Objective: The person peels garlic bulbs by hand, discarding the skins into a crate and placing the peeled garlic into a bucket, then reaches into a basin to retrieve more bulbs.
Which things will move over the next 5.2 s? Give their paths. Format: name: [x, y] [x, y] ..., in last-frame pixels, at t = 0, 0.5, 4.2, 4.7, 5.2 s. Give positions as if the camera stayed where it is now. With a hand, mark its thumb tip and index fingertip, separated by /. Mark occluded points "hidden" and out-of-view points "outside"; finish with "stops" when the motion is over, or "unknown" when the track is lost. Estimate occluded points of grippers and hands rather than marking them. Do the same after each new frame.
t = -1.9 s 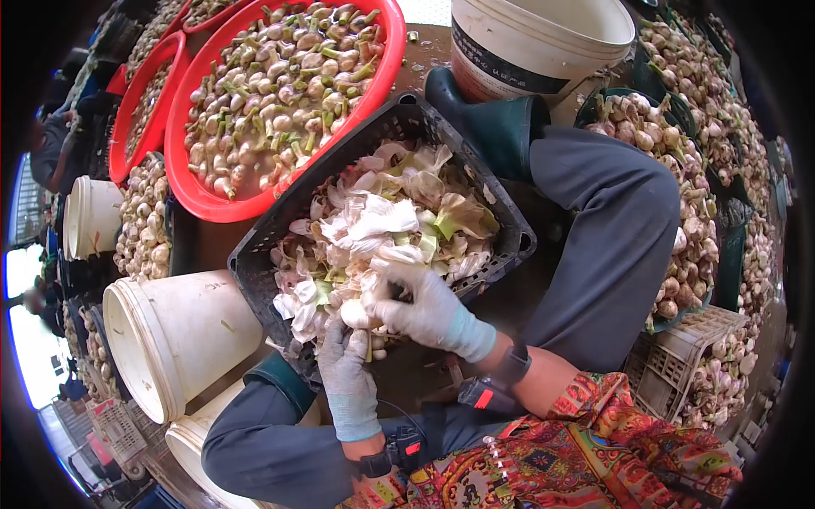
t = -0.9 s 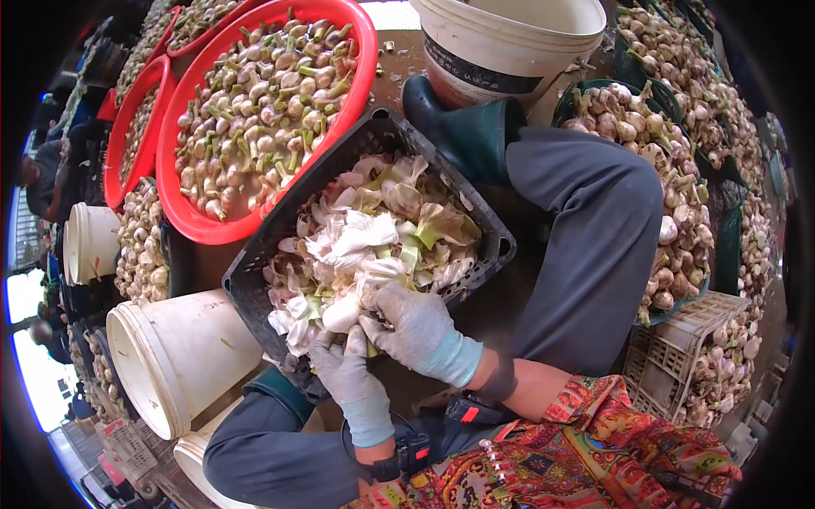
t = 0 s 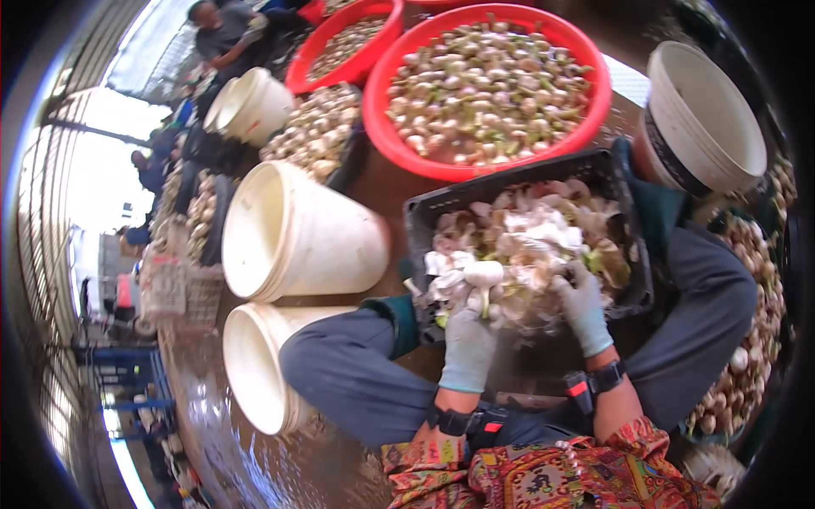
garlic bulb: hidden hidden hidden [497, 274] [515, 282]
left hand: [472, 289]/[482, 279] [340, 133]/[354, 126] [622, 325]/[632, 297] [491, 277]/[486, 254] [504, 283]/[503, 264]
right hand: [559, 280]/[555, 276] [538, 286]/[544, 282] [570, 270]/[565, 258] [522, 291]/[521, 284] [536, 285]/[536, 283]

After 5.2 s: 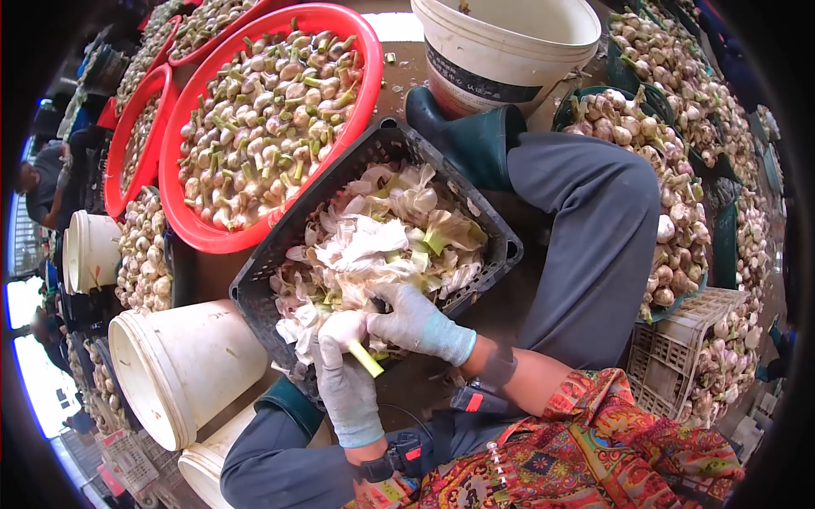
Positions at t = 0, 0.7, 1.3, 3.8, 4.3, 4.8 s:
garlic bulb: [345, 330] [342, 346] [338, 341] hidden hidden hidden
small dark-handled knife: [379, 305] [406, 292] hidden hidden hidden hidden
left hand: [331, 343]/[326, 316] [334, 361]/[335, 323] [306, 344]/[338, 330] unknown
right hand: [368, 321]/[371, 314] [384, 307]/[392, 283] [355, 341]/[359, 323] unknown

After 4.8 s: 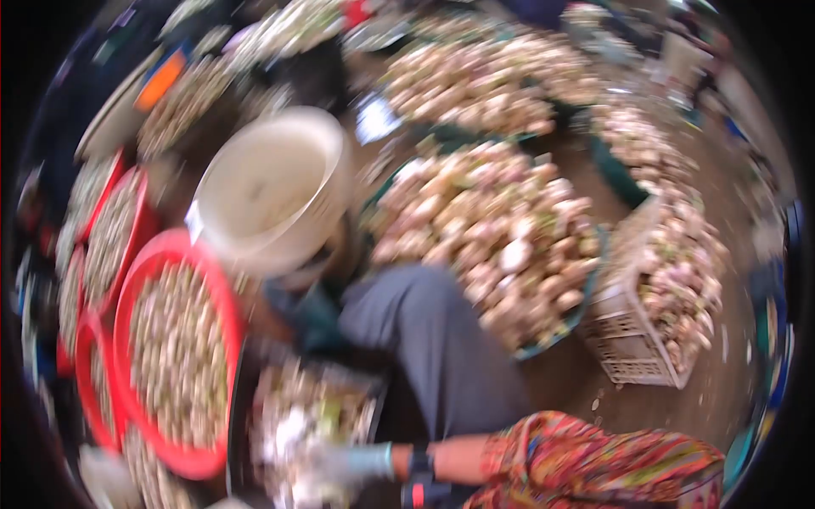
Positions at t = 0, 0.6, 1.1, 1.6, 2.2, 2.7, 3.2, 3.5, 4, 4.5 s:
garlic bulb: hidden outside [299, 504] [289, 502] [300, 487] [295, 500] outside hidden hidden hidden
small dark-handled knife: hidden [313, 430] hidden hidden [306, 468] [303, 467] hidden hidden hidden hidden
left hand: [285, 492]/[293, 488] outside/[275, 508] outside/[283, 498] outside/[281, 497] [307, 499]/[300, 489] outside/[296, 498] outside [152, 505]/[153, 496] [202, 396]/[205, 396] [239, 467]/[237, 460]
right hand: [317, 405]/[303, 397] [301, 443]/[302, 442] [310, 467]/[315, 461] [302, 498]/[300, 486] [299, 478]/[302, 477] [296, 481]/[295, 468] [298, 472]/[300, 463] [307, 474]/[304, 468] [297, 457]/[295, 453] [289, 472]/[272, 450]

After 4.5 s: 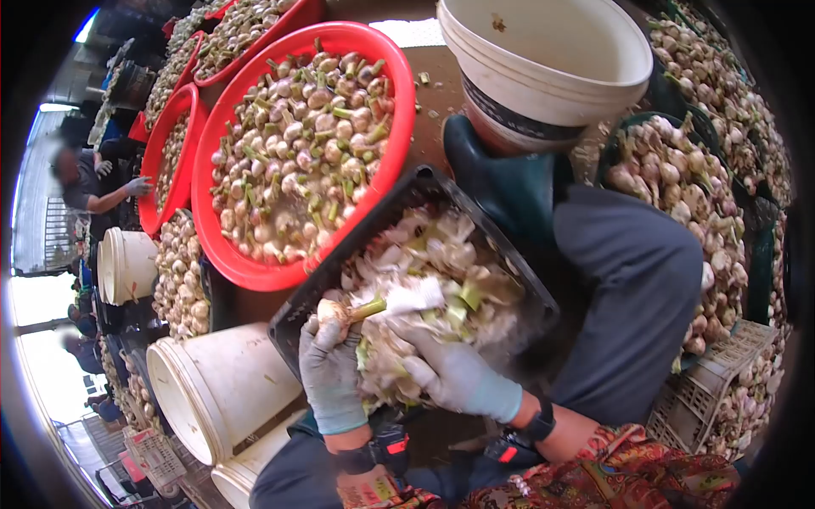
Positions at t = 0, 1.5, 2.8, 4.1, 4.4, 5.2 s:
garlic bulb: [335, 314] [382, 412] [389, 400] [402, 401] [395, 395] [173, 435]
small dark-handled knife: hidden [434, 350] [429, 387] [437, 380] [483, 320] hidden
left hand: [329, 323]/[330, 312] [368, 423]/[368, 400] [378, 413]/[374, 386] [392, 414]/[395, 391] [394, 415]/[395, 391] [182, 465]/[183, 452]
right hand: [408, 364]/[399, 325] [417, 359]/[425, 348] [413, 401]/[420, 390] [421, 401]/[422, 400] [462, 338]/[441, 338] [426, 353]/[425, 343]

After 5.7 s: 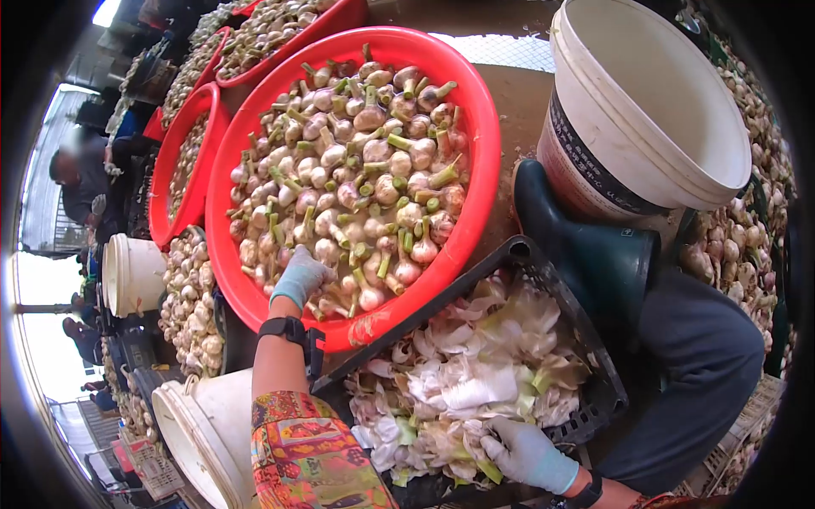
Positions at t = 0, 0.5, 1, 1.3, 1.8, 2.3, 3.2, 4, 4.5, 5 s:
garlic bulb: hidden [339, 388] outside outside [449, 507] outside [450, 503] [457, 480] [445, 485] [457, 490]
small dark-handled knife: hidden hidden hidden hidden hidden [497, 487] [488, 492] [499, 466] [521, 447] hidden
left hand: [330, 275]/[320, 258] [302, 389]/[348, 371] outside/[434, 498] outside/[440, 499] outside/[434, 496] outside/[446, 493] outside/[436, 489] [432, 498]/[431, 470] [443, 504]/[433, 482] [458, 502]/[455, 482]
right hand: [484, 442]/[491, 436] [495, 475]/[485, 447] outside/[457, 496] outside/[463, 502] [496, 508]/[498, 485] outside/[472, 492] [480, 505]/[483, 492] [488, 483]/[491, 477] [503, 464]/[498, 460] [483, 492]/[491, 481]

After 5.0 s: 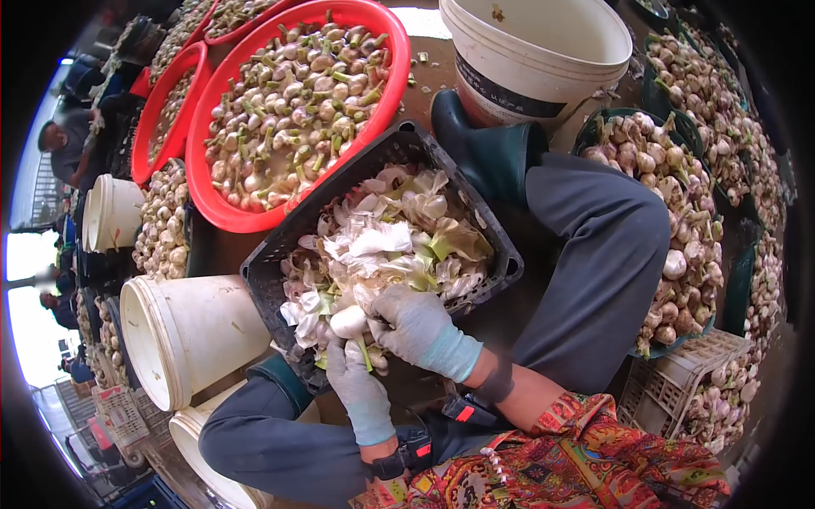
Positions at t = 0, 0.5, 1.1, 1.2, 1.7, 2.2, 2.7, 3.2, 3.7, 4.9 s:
garlic bulb: [349, 322] [348, 315] [338, 330] [328, 335] [290, 342] hidden hidden hidden hidden hidden
garlic bulb: hidden hidden hidden hidden hidden hidden hidden [256, 167] [337, 334] [353, 346]
small dark-handled knife: hidden hidden [401, 284] [395, 305] hidden hidden hidden hidden hidden hidden
left hand: [350, 337]/[352, 323] [343, 335]/[352, 323] [331, 348]/[350, 328] [325, 349]/[346, 332] [288, 365]/[299, 349] [160, 234]/[170, 225] [261, 194]/[259, 180] [240, 174]/[255, 163] [310, 332]/[334, 319] [348, 343]/[349, 326]
right hand: [372, 324]/[379, 312] [372, 319]/[372, 302] [396, 289]/[398, 282] [388, 310]/[391, 303] [387, 303]/[395, 296] [382, 300]/[386, 288] [385, 267]/[383, 269] [376, 286]/[377, 271] [368, 343]/[354, 313] [365, 339]/[369, 331]

